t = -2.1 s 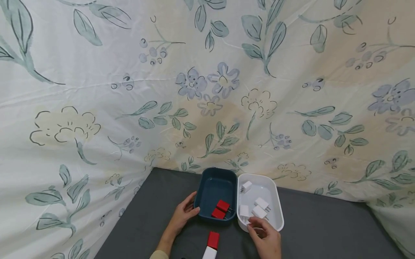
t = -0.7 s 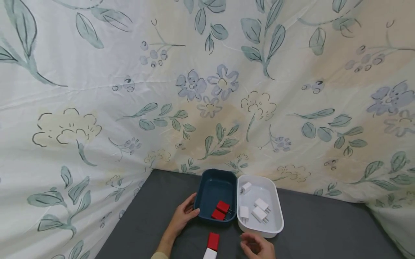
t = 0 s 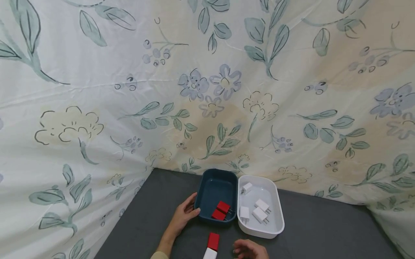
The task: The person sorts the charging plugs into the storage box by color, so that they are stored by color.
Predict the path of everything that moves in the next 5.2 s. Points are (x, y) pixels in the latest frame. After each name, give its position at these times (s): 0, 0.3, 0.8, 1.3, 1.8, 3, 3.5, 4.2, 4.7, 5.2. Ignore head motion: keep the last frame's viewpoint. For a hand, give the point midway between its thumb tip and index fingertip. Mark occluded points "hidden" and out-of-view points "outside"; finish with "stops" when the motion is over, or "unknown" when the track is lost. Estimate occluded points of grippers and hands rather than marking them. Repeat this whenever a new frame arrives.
white charging plug: hidden hidden hidden hidden hidden (231, 257) (232, 256) (234, 252) (235, 247) (238, 239)
right hand: (237, 252) (233, 254) (229, 257) outside outside (234, 258) (236, 255) (238, 250) (237, 244) (240, 238)

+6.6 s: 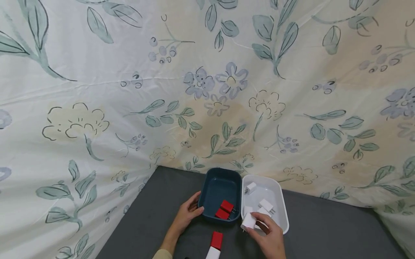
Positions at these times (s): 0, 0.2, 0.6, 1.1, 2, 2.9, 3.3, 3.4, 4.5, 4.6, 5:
white charging plug: (249, 222) (249, 219) (249, 216) (252, 212) (252, 206) (258, 201) (259, 200) (259, 199) (256, 191) stops
right hand: (250, 221) (251, 219) (251, 216) (254, 212) (254, 205) (261, 201) (261, 199) (262, 199) (264, 194) stops

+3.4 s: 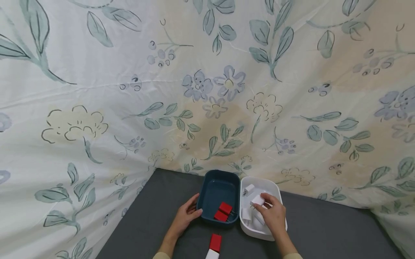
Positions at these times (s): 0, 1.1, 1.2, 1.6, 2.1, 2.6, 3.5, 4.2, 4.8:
right hand: (260, 200) (263, 195) (263, 195) (262, 196) (260, 199) (255, 200) (247, 209) (242, 214) (237, 221)

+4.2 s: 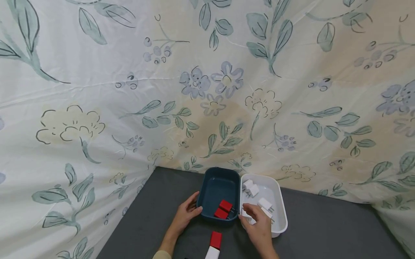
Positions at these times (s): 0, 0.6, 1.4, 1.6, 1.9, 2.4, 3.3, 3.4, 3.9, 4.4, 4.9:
right hand: (242, 212) (237, 219) (232, 227) (230, 229) (228, 232) (222, 237) (221, 239) stops

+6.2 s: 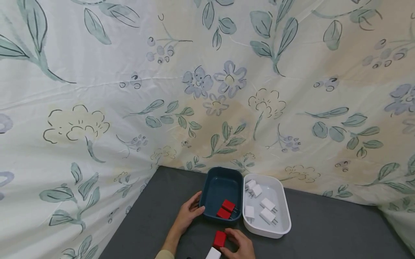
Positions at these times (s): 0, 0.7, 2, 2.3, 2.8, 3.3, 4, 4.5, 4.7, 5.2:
red charging plug: (220, 240) (220, 239) (221, 237) (221, 234) (219, 231) (216, 229) (218, 219) (217, 216) (216, 214) (214, 211)
right hand: (223, 239) (224, 239) (224, 237) (224, 234) (221, 232) (220, 229) (221, 220) (221, 217) (220, 215) (217, 211)

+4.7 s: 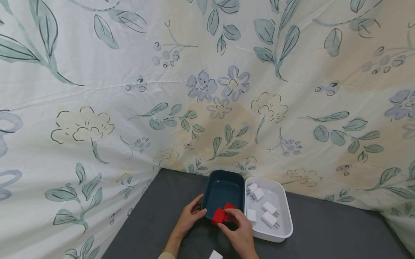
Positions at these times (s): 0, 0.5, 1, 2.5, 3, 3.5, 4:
red charging plug: (219, 217) (216, 214) (216, 210) (219, 203) (218, 201) stops
right hand: (222, 217) (219, 214) (219, 211) (222, 204) (221, 201) stops

